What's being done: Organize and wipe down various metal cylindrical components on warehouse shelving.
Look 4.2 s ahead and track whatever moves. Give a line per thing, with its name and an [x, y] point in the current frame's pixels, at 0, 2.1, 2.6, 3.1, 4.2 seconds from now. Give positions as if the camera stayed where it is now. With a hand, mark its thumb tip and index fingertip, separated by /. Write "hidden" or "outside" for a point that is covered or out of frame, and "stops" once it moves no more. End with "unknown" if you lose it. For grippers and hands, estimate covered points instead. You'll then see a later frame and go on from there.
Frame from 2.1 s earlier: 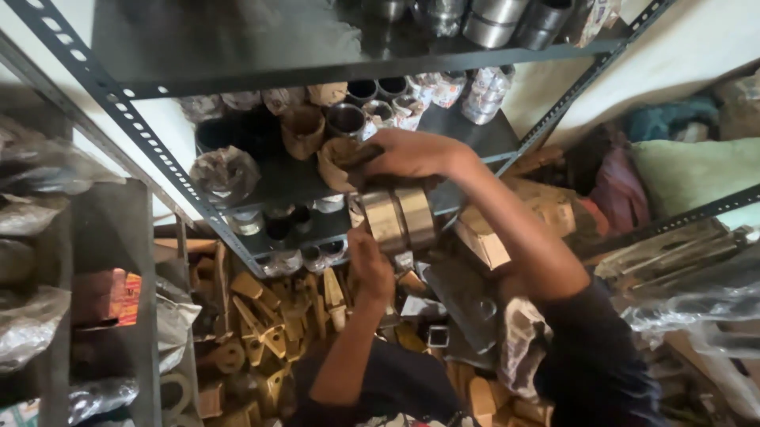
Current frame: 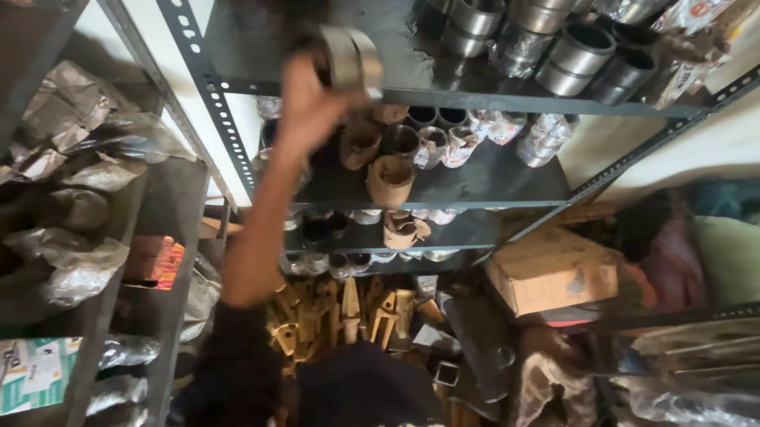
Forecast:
dark brown wiping cloth: hidden hidden hidden [558, 376] [480, 179]
large grooved steel bushing: [344, 62] outside stops
large grooved steel bushing: hidden outside outside outside [434, 217]
left hand: [370, 98]/[358, 66] [445, 0]/outside outside outside [428, 223]/[419, 210]

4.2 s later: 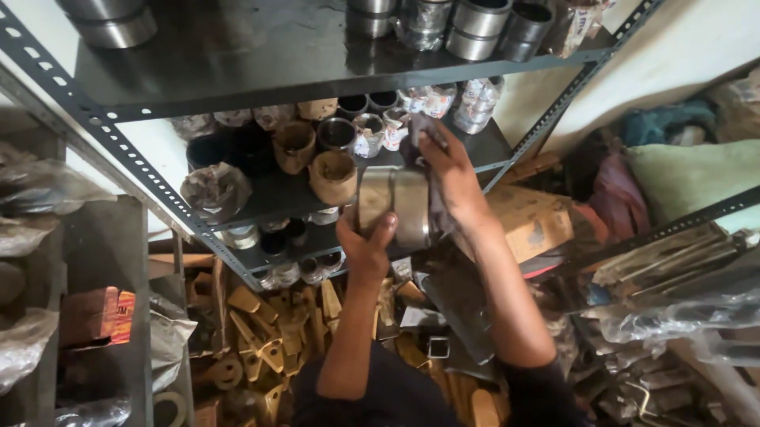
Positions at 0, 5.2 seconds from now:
large grooved steel bushing: [394, 208] outside
shiny grooved steel bushing: [372, 15] outside
left hand: [390, 215]/[379, 204] outside
right hand: [423, 140]/[419, 130] [507, 359]/[515, 340]

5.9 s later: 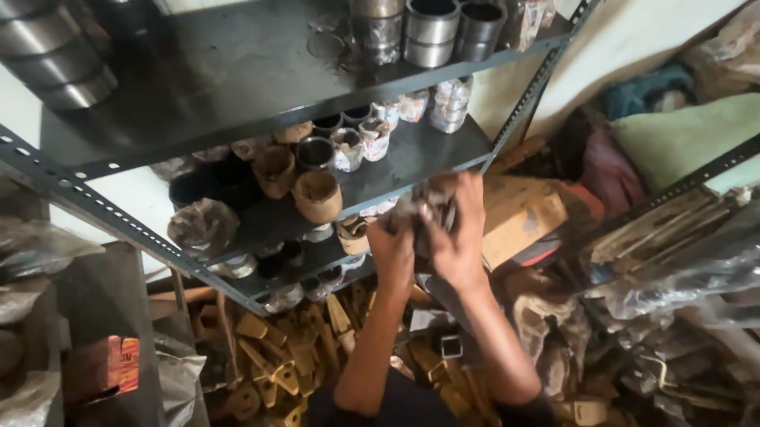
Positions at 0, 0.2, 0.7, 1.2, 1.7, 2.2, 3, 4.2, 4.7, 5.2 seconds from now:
dark brown wiping cloth: [437, 202] [464, 172] [457, 237] [387, 218] [385, 188] [437, 197] [407, 212] [402, 183] [416, 192] [408, 268]
shiny grooved steel bushing: [404, 219] [423, 230] [402, 224] [370, 221] [383, 234] [386, 228] [411, 244] [390, 228] [377, 246] [346, 251]
left hand: [414, 212]/[417, 220] [417, 223]/[413, 230] [385, 225]/[377, 233] [377, 228]/[358, 229] [363, 244]/[348, 235] [332, 234]/[367, 216] [429, 260]/[437, 251] [403, 259]/[413, 213] [319, 238]/[372, 222] [281, 247]/[338, 242]
right hand: [424, 205]/[438, 192] [460, 162]/[455, 164] [462, 230]/[469, 213] [392, 213]/[401, 194] [369, 204]/[367, 194] [457, 183]/[432, 175] [403, 215]/[408, 215] [399, 211]/[389, 180] [465, 180]/[439, 160] [413, 243]/[412, 229]

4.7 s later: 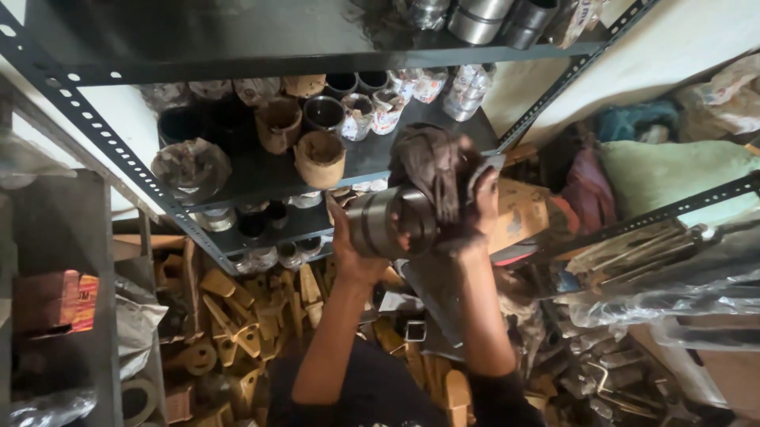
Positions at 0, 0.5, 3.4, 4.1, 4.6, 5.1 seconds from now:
dark brown wiping cloth: [437, 176] [408, 250] [457, 284] [486, 177] [418, 136] [425, 172]
shiny grooved steel bushing: [389, 223] [363, 222] outside stops
tarnished grooved steel bushing: hidden hidden outside [409, 140] [403, 208] [378, 196]
left hand: [329, 207]/[386, 199] [292, 209]/[354, 212] outside [381, 104]/[394, 110] [380, 188]/[384, 169] [321, 191]/[346, 187]
right hand: [490, 171]/[465, 148] [418, 227]/[418, 213] [464, 300]/[462, 298] [456, 200]/[494, 170] [430, 133]/[423, 108] [423, 178]/[429, 155]

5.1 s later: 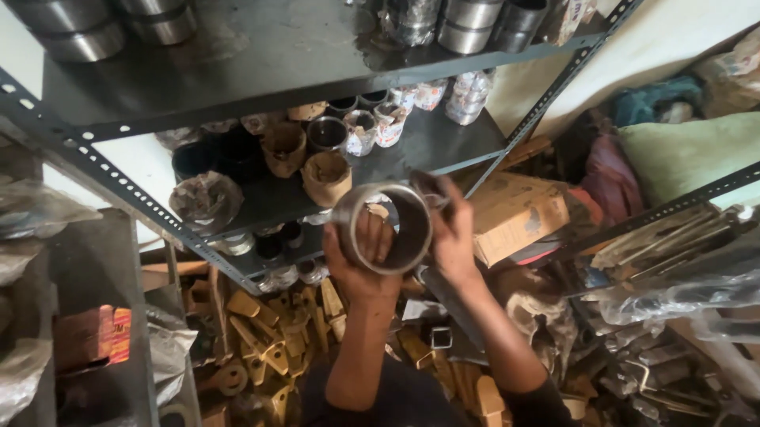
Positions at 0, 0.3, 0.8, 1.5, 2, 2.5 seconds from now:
dark brown wiping cloth: [430, 196] [449, 190] [415, 196] [402, 298] [435, 229] [412, 245]
tarnished grooved steel bushing: [384, 228] [368, 233] [374, 218] [344, 225] [349, 228] [377, 241]
left hand: [327, 228]/[351, 221] [312, 232]/[332, 239] [320, 229]/[336, 231] [296, 233]/[304, 223] [349, 240]/[330, 225] [391, 238]/[391, 233]
right hand: [428, 202]/[433, 178] [474, 167]/[472, 152] [434, 230]/[414, 219] [443, 281]/[423, 274] [428, 249]/[418, 234] [415, 238]/[418, 221]

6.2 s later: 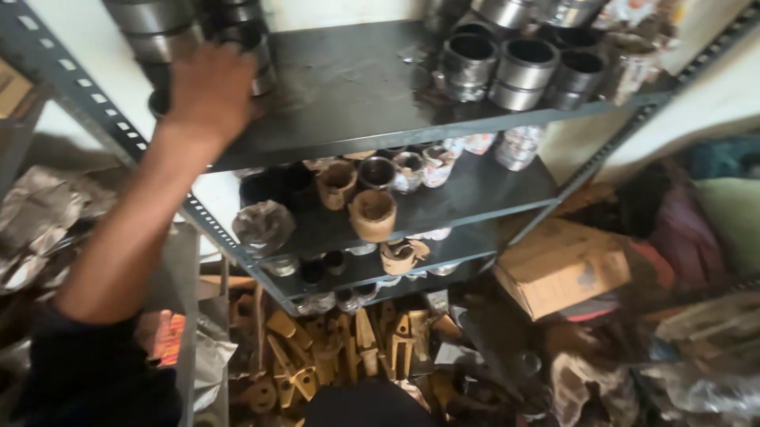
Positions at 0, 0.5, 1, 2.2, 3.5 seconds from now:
dark brown wiping cloth: hidden hidden hidden [469, 236] [463, 280]
plastic-wrapped steel bushing: [465, 66] [486, 55] [458, 45] [439, 273] [416, 256]
left hand: [253, 106]/[244, 77] [484, 88]/[485, 46] [456, 26]/[444, 38] [437, 262]/[430, 250] [408, 266]/[376, 247]

